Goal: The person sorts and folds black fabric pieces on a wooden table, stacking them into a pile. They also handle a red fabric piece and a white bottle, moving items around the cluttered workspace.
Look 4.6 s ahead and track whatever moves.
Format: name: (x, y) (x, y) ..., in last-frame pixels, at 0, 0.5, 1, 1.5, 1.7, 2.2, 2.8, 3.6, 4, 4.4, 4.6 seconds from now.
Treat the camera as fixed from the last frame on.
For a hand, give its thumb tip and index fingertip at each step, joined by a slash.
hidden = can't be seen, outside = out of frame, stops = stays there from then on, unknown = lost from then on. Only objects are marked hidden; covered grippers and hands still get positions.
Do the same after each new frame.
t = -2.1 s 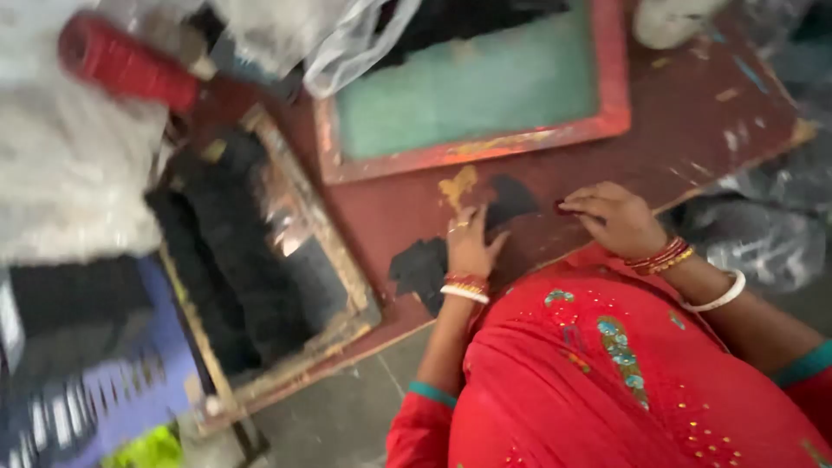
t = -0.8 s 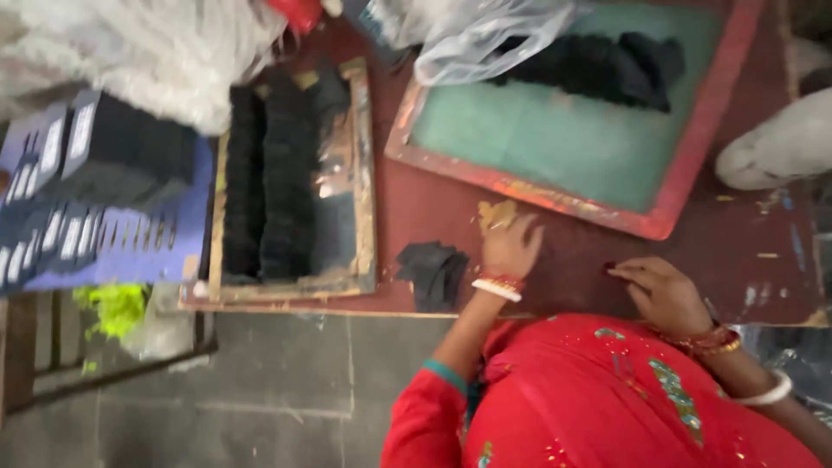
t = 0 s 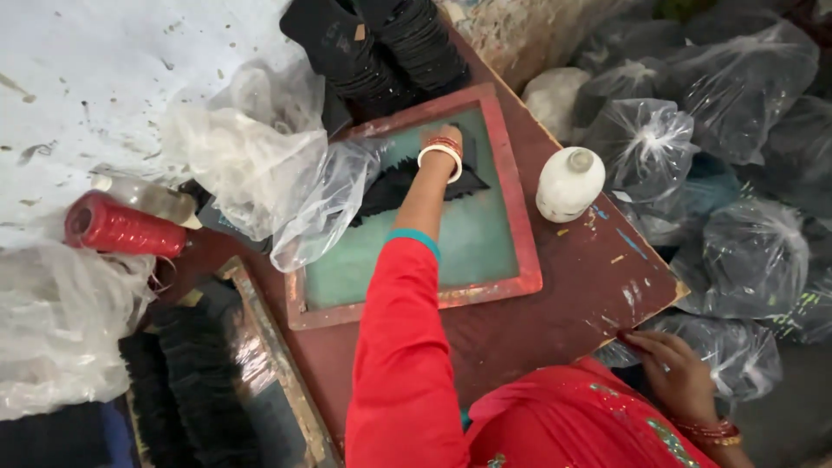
small dark red block: (624, 335) (610, 324) (607, 330) (544, 322) (500, 326) (470, 324) (467, 314) (464, 303) (470, 304) (476, 304) (479, 304)
bunch of black fabric pieces: (435, 182) (435, 182) (419, 188) (398, 334) (387, 361) (333, 372) (264, 407) stops
left hand: (450, 143)/(449, 142) (468, 179)/(456, 158) (427, 185)/(426, 186) (397, 331)/(381, 308) (434, 353)/(393, 313) (426, 344)/(382, 313) (419, 345)/(406, 328) (382, 333)/(360, 328) (434, 333)/(423, 320) (427, 340)/(411, 328) (352, 349)/(336, 345)
right hand: (641, 353)/(630, 334) (632, 341)/(616, 323) (628, 346)/(616, 329) (568, 331)/(549, 321) (522, 331)/(501, 324) (488, 326)/(472, 321) (435, 334)/(415, 333) (479, 307)/(463, 302) (438, 316)/(420, 314) (489, 312)/(471, 310) (493, 305)/(480, 303)

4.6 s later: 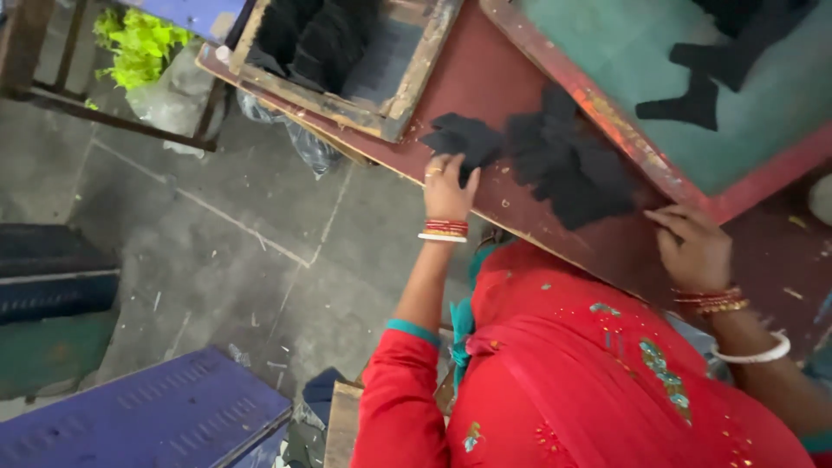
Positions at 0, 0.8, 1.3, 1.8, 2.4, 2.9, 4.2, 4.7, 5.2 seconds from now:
left hand: (483, 171)/(467, 157) (575, 222)/(566, 204) (574, 221)/(564, 206) (477, 157)/(451, 143) (567, 217)/(561, 198) (557, 214)/(549, 191) (480, 176)/(469, 158) (562, 227)/(560, 205) (569, 231)/(555, 206)
right hand: (663, 226)/(654, 215) (608, 229)/(593, 217) (620, 238)/(605, 227) (656, 228)/(649, 214) (592, 200)/(582, 181) (628, 219)/(619, 204) (642, 239)/(641, 224) (579, 211)/(570, 199) (615, 214)/(609, 200)

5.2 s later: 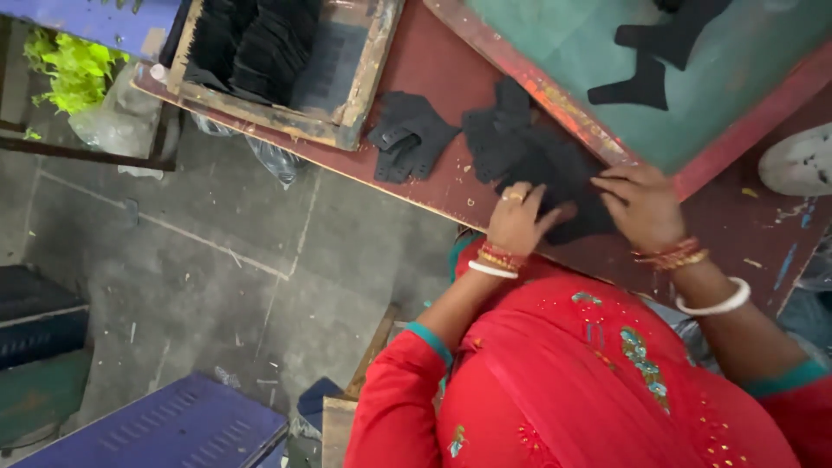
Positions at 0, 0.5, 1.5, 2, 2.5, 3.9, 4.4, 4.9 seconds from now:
small dark red block: hidden hidden (664, 185) (654, 191) hidden hidden (645, 214) (618, 195)
black fabric piece: (581, 224) (581, 224) (601, 246) (403, 139) hidden hidden hidden hidden
left hand: (559, 212)/(545, 188) (549, 207)/(541, 187) (587, 257)/(586, 243) (426, 152)/(391, 136) (569, 215)/(565, 194) (552, 216)/(530, 202) (516, 194)/(509, 184) (541, 194)/(519, 171)
right hand: (605, 193)/(598, 179) (585, 211)/(573, 197) (680, 200)/(680, 188) (663, 203)/(662, 191) (626, 186)/(620, 172) (600, 226)/(587, 216) (655, 221)/(651, 209) (626, 203)/(621, 189)

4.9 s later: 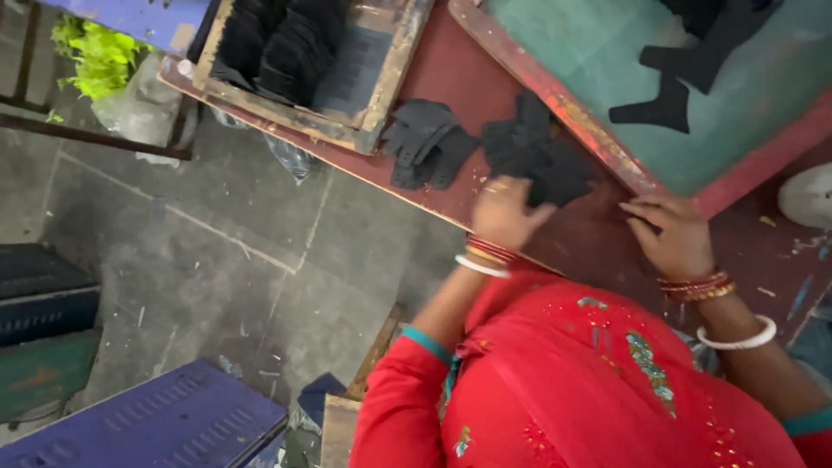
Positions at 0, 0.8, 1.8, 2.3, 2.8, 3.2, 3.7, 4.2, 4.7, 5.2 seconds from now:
black fabric piece: hidden hidden hidden hidden hidden (563, 203) (561, 206) (556, 202) (534, 194) hidden
left hand: (550, 208)/(528, 185) (563, 240)/(567, 205) (554, 226)/(539, 199) (436, 149)/(421, 145) (559, 220)/(546, 194) (556, 231)/(551, 211) (540, 224)/(527, 217) (556, 233)/(534, 222) (530, 218)/(525, 209) (536, 207)/(521, 175)
right hand: (633, 217)/(628, 204) (615, 250)/(602, 241) (615, 239)/(605, 231) (671, 234)/(669, 223) (619, 216)/(614, 203) (579, 213)/(569, 201) (606, 227)/(600, 214) (598, 245)/(582, 230) (658, 246)/(655, 236) (645, 245)/(644, 234)

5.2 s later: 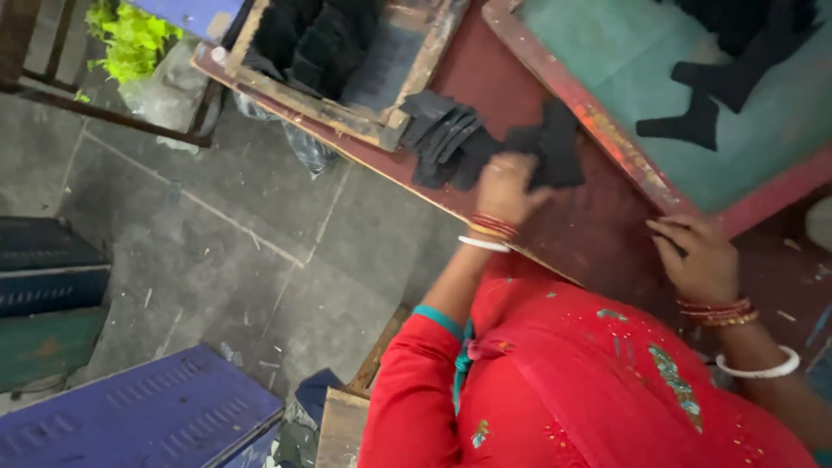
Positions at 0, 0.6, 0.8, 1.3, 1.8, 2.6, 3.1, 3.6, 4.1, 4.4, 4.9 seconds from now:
small dark red block: hidden hidden hidden (642, 223) hidden hidden (657, 246) hidden hidden hidden hidden
bunch of black fabric pieces: (549, 146) (549, 146) (549, 146) (549, 146) (549, 146) (549, 146) (549, 146) (549, 146) (548, 167) stops
black fabric piece: hidden (595, 201) (601, 200) (458, 107) (458, 107) hidden hidden hidden hidden hidden hidden
black fabric piece: hidden hidden hidden (607, 209) (581, 195) (564, 189) (598, 216) (418, 137) (397, 116) stops
left hand: (547, 194)/(533, 161) (564, 226)/(558, 205) (564, 223)/(557, 204) (500, 163)/(465, 137) (567, 220)/(563, 198) (564, 213)/(540, 207) (577, 238)/(565, 220) (425, 157)/(409, 154) (550, 217)/(537, 177) (546, 221)/(544, 196) (536, 211)/(526, 191)
right hand: (658, 236)/(657, 225) (586, 214)/(575, 201) (601, 245)/(587, 233) (653, 233)/(649, 218) (590, 207)/(582, 196) (591, 226)/(581, 213) (660, 259)/(657, 244) (653, 265)/(649, 250) (632, 239)/(629, 224) (587, 225)/(578, 211) (605, 236)/(595, 224)

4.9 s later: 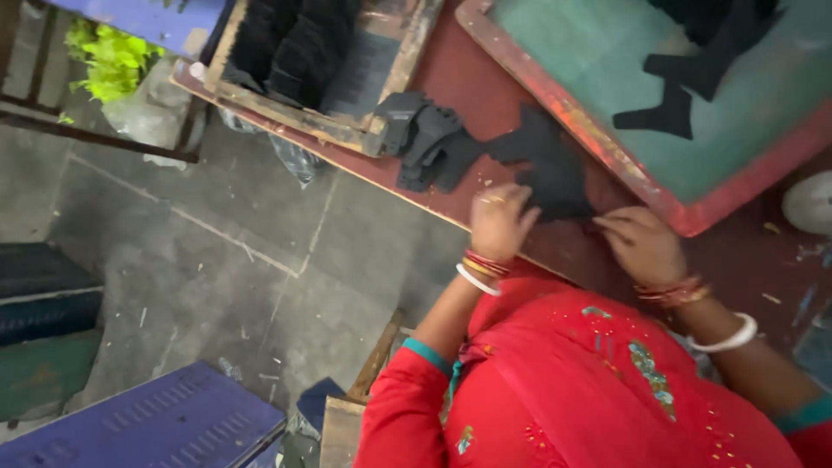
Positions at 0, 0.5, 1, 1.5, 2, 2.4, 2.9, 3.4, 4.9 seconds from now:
small dark red block: hidden (602, 228) (613, 217) (625, 206) (637, 193) hidden hidden hidden (651, 210)
black fabric piece: hidden (566, 201) (569, 202) (593, 264) stops
black fabric piece: hidden hidden hidden (556, 200) (555, 196) (563, 193) (618, 282) stops
black fabric piece: hidden hidden hidden hidden hidden hidden (556, 187) (558, 183) (601, 220)
left hand: (536, 210)/(526, 190) (551, 221)/(540, 200) (562, 235)/(555, 213) (552, 233)/(545, 213) (550, 226)/(549, 218) (542, 219)/(540, 199) (546, 218)/(543, 207) (544, 207)/(542, 187) (561, 233)/(555, 219)
right hand: (605, 236)/(595, 223) (610, 237)/(606, 224) (588, 248)/(581, 237) (572, 223)/(564, 212) (640, 216)/(631, 206) (585, 218)/(579, 208) (618, 215)/(612, 206) (573, 211)/(568, 202) (659, 220)/(657, 208)

